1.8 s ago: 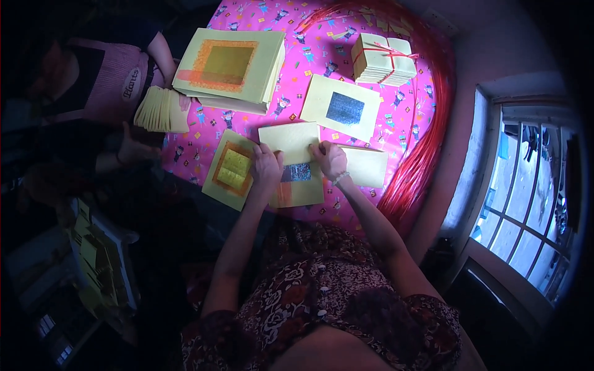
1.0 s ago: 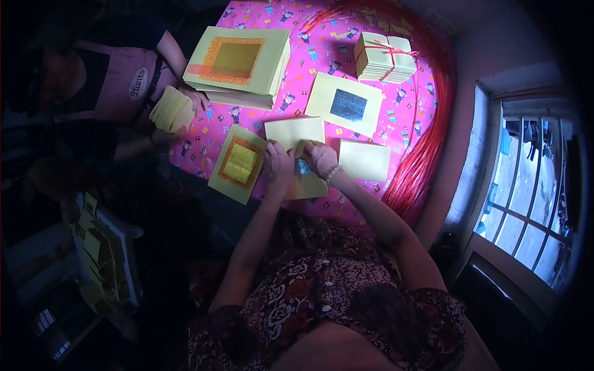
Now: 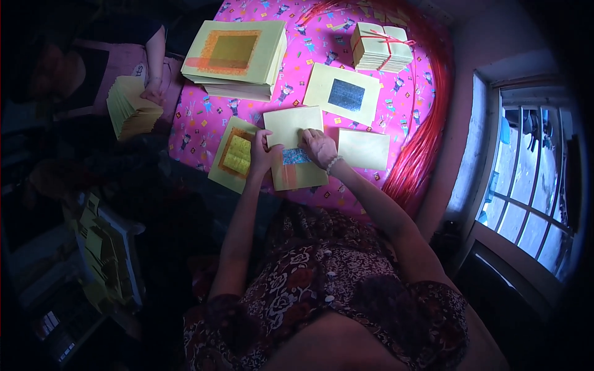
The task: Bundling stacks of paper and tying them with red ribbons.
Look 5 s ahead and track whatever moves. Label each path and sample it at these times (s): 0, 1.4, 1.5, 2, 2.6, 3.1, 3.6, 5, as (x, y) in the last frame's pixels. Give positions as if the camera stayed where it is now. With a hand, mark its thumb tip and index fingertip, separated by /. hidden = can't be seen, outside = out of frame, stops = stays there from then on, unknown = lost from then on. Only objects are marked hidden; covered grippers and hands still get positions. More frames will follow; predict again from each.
folded yellow joss paper: (292, 127) (295, 123) (309, 120) (364, 145) (356, 144) (358, 143) (357, 143) (366, 148)
left hand: (281, 148)/(271, 134) (275, 135)/(274, 134) (285, 135)/(284, 132) (329, 146)/(328, 140) (336, 149)/(333, 143) (341, 157)/(350, 144) (342, 155)/(350, 141) (287, 186)/(286, 174)
right hand: (302, 146)/(307, 139) (313, 135)/(318, 120) (334, 125)/(342, 111) (380, 146)/(386, 142) (373, 145)/(380, 140) (371, 144)/(379, 142) (371, 146)/(380, 144) (315, 183)/(314, 168)

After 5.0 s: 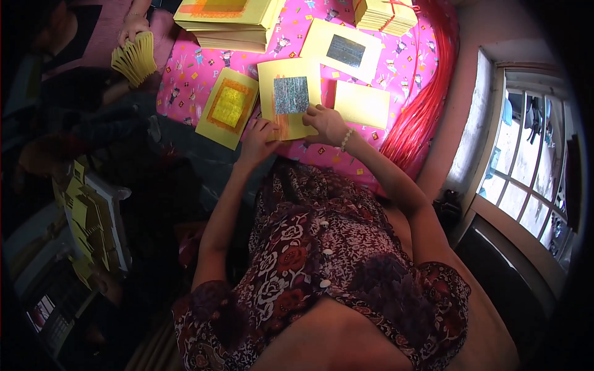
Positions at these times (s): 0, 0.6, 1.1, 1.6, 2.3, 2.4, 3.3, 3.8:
yellow joss paper with silver foil: (291, 97) (291, 96) (292, 95) (293, 92) (285, 71) stops
left hand: (279, 141)/(277, 127) (278, 138)/(276, 133) (276, 134)/(273, 132) (276, 132)/(272, 119) (270, 86)/(262, 87) (270, 87)/(261, 89) (270, 89)/(258, 83) (270, 89)/(260, 83)
right hand: (309, 140)/(308, 124) (307, 133)/(310, 130) (306, 131)/(310, 129) (310, 121)/(311, 116) (312, 88)/(317, 92) (313, 86)/(318, 92) stops

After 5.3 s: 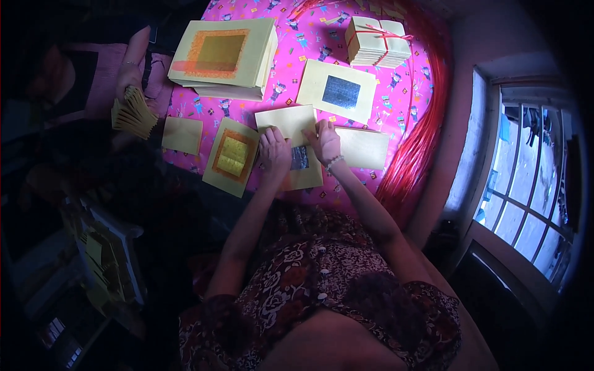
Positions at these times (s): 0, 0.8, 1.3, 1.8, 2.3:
left hand: (289, 141)/(276, 129) (288, 141)/(274, 130) (274, 147)/(263, 139) (268, 149)/(264, 141) (277, 150)/(270, 149)
right hand: (308, 132)/(318, 129) (298, 145)/(303, 141) (297, 146)/(301, 141) (297, 147)/(300, 142) (298, 145)/(297, 137)

